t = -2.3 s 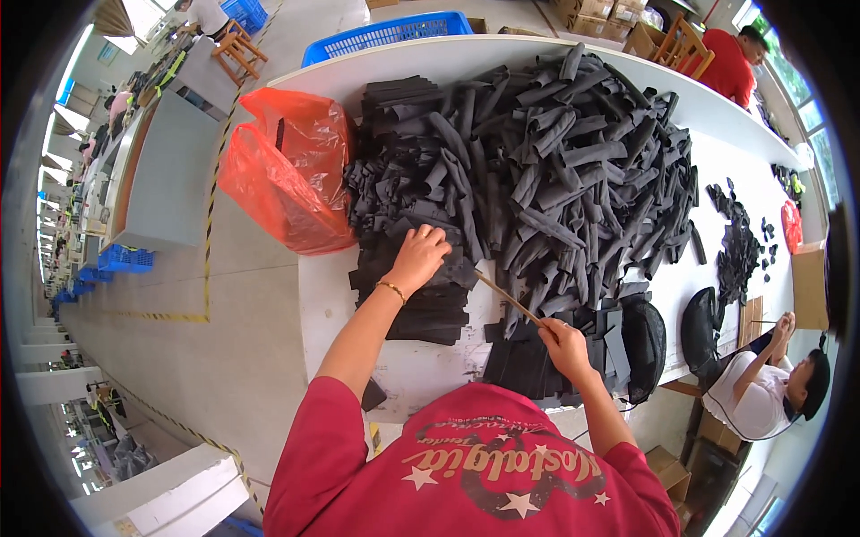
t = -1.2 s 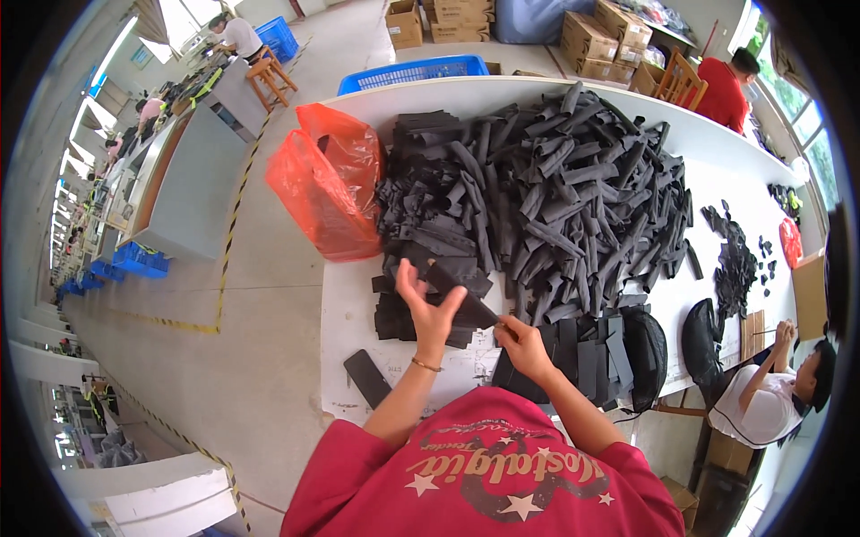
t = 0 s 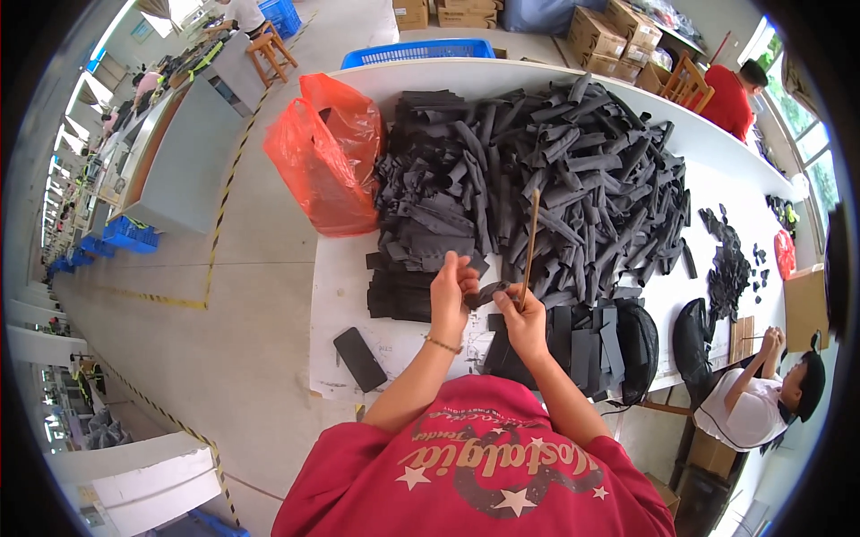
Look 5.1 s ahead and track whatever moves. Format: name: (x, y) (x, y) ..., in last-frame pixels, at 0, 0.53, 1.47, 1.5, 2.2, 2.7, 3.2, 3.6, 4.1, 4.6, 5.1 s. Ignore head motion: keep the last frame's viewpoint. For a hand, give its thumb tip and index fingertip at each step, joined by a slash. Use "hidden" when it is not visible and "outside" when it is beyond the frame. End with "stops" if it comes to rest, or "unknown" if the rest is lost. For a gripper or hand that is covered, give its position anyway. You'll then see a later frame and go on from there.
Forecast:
wooden stick: (531, 248) (576, 155) (502, 187) (526, 180) (641, 136) (514, 201) (475, 220) (494, 294) (468, 265) (467, 323) (493, 330)
dark gray fabric sleeve: (488, 293) (534, 242) (495, 256) (497, 259) (589, 171) (591, 163) stops
dark gray fabric sleeve: hidden hidden hidden hidden hidden hidden (459, 259) (429, 257) (459, 272) (448, 298) (467, 291)
left hand: (460, 262)/(469, 264) (480, 294)/(488, 302) (489, 224)/(494, 257) (488, 225)/(494, 257) (470, 211)/(467, 213) (437, 157)/(438, 153) (448, 247)/(469, 254) (414, 232)/(425, 232) (476, 287)/(482, 280) (435, 256)/(441, 259) (439, 265)/(461, 269)
right hand: (497, 296)/(500, 299) (560, 214)/(557, 225) (502, 252)/(504, 249) (510, 245)/(510, 247) (617, 176)/(623, 173) (509, 243)/(506, 246) (480, 272)/(478, 267) (529, 331)/(527, 320) (496, 313)/(500, 300) (485, 354)/(490, 357) (516, 368)/(520, 371)

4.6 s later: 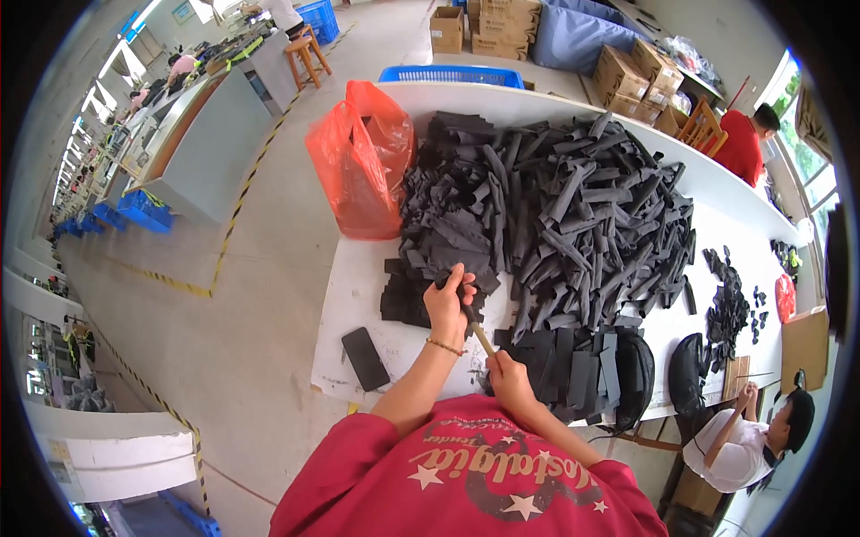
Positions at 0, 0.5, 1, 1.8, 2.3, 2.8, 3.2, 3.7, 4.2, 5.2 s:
wooden stick: (477, 330) (502, 338) (521, 299) (542, 245) (641, 186) (539, 284) (516, 286) (476, 279) (493, 320) (473, 309)
dark gray fabric sleeve: (464, 303) (482, 300) (491, 314) (509, 298) (594, 233) hidden hidden hidden hidden hidden
dark gray fabric sleeve: hidden hidden hidden (462, 262) (462, 262) (474, 257) (479, 265) (482, 296) (412, 233) (457, 272)
left hand: (456, 263)/(461, 266) (458, 271)/(477, 279) (461, 274)/(471, 278) (507, 299)/(505, 309) (497, 318)/(493, 320) (478, 255)/(478, 254) (485, 268)/(485, 266) (471, 274)/(481, 279) (405, 223)/(418, 231) (450, 246)/(459, 255)
right hand: (492, 362)/(496, 366) (520, 376)/(524, 380) (512, 349)/(524, 332) (517, 290)/(514, 285) (614, 211)/(617, 216) (577, 307)/(573, 298) (549, 304)/(546, 295) (496, 325)/(496, 320) (510, 366)/(509, 366) (481, 331)/(484, 331)

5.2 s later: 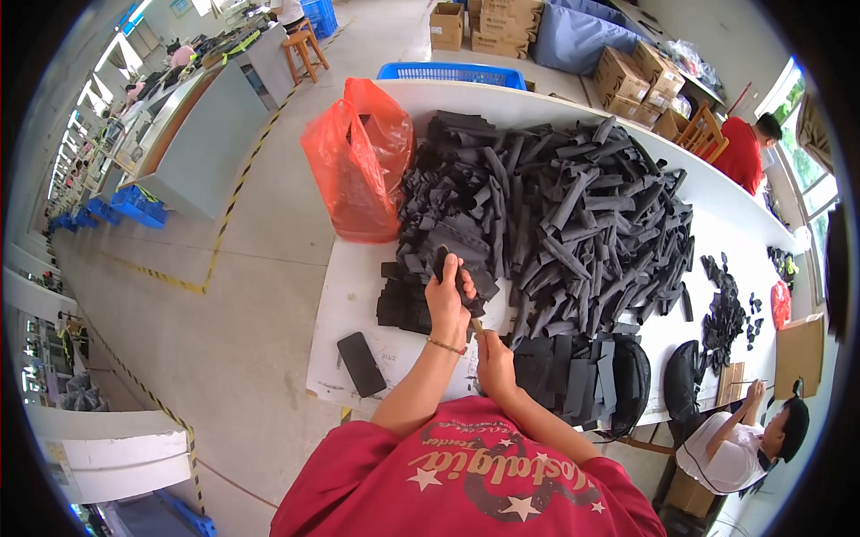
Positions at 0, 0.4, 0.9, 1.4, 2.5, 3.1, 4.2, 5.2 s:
wooden stick: (472, 317) (493, 368) (519, 265) (510, 267) (545, 236) (521, 287) (477, 282) (478, 323)
dark gray fabric sleeve: (457, 279) (453, 308) (478, 314) (494, 314) (570, 198) stops
dark gray fabric sleeve: hidden hidden hidden (458, 250) (468, 252) (470, 253) (482, 274) (465, 278)
left hand: (450, 253)/(460, 262) (425, 248)/(436, 263) (448, 268)/(459, 281) (489, 283)/(493, 284) (460, 256)/(460, 252) (463, 262)/(461, 257) (476, 270)/(470, 258) (458, 249)/(466, 260)
right hand: (480, 339)/(483, 339) (517, 402)/(522, 404) (502, 314)/(504, 312) (508, 313)/(511, 311) (572, 269)/(570, 264) (556, 312)/(556, 306) (502, 321)/(501, 311) (494, 355)/(495, 354)

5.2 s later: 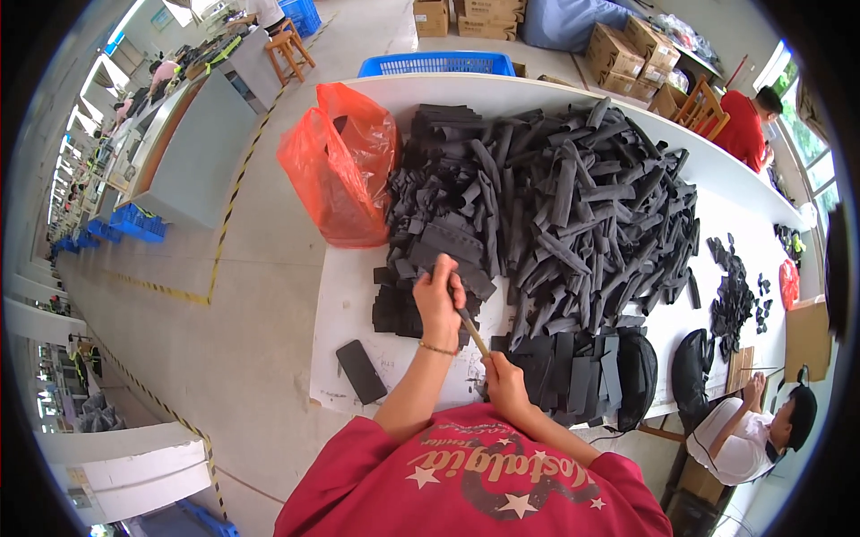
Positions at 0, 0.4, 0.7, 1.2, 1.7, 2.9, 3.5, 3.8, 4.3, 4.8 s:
wooden stick: (472, 329) (499, 332) (483, 351) (503, 298) (504, 251) (493, 297) (467, 338) (501, 365) (505, 267) (671, 157)
dark gray fabric sleeve: (451, 289) (476, 298) (456, 302) (455, 303) (503, 311) (589, 177) stops
dark gray fabric sleeve: hidden hidden hidden hidden (443, 262) (488, 292) (445, 303) (453, 316) (495, 326) (615, 183)
left hand: (444, 257)/(454, 266) (446, 261)/(473, 267) (455, 276)/(464, 286) (414, 255)/(426, 266) (493, 317)/(493, 307) (486, 289)/(485, 282) (433, 273)/(443, 283) (412, 262)/(426, 273) (494, 302)/(501, 313) (494, 326)/(492, 331)
right hand: (489, 361)/(491, 360) (520, 374)/(524, 372) (504, 384)/(507, 382) (503, 362)/(514, 348) (514, 307)/(513, 307) (519, 321)/(517, 311) (482, 368)/(485, 371) (521, 397)/(529, 395) (505, 307)/(511, 314) (645, 177)/(640, 185)

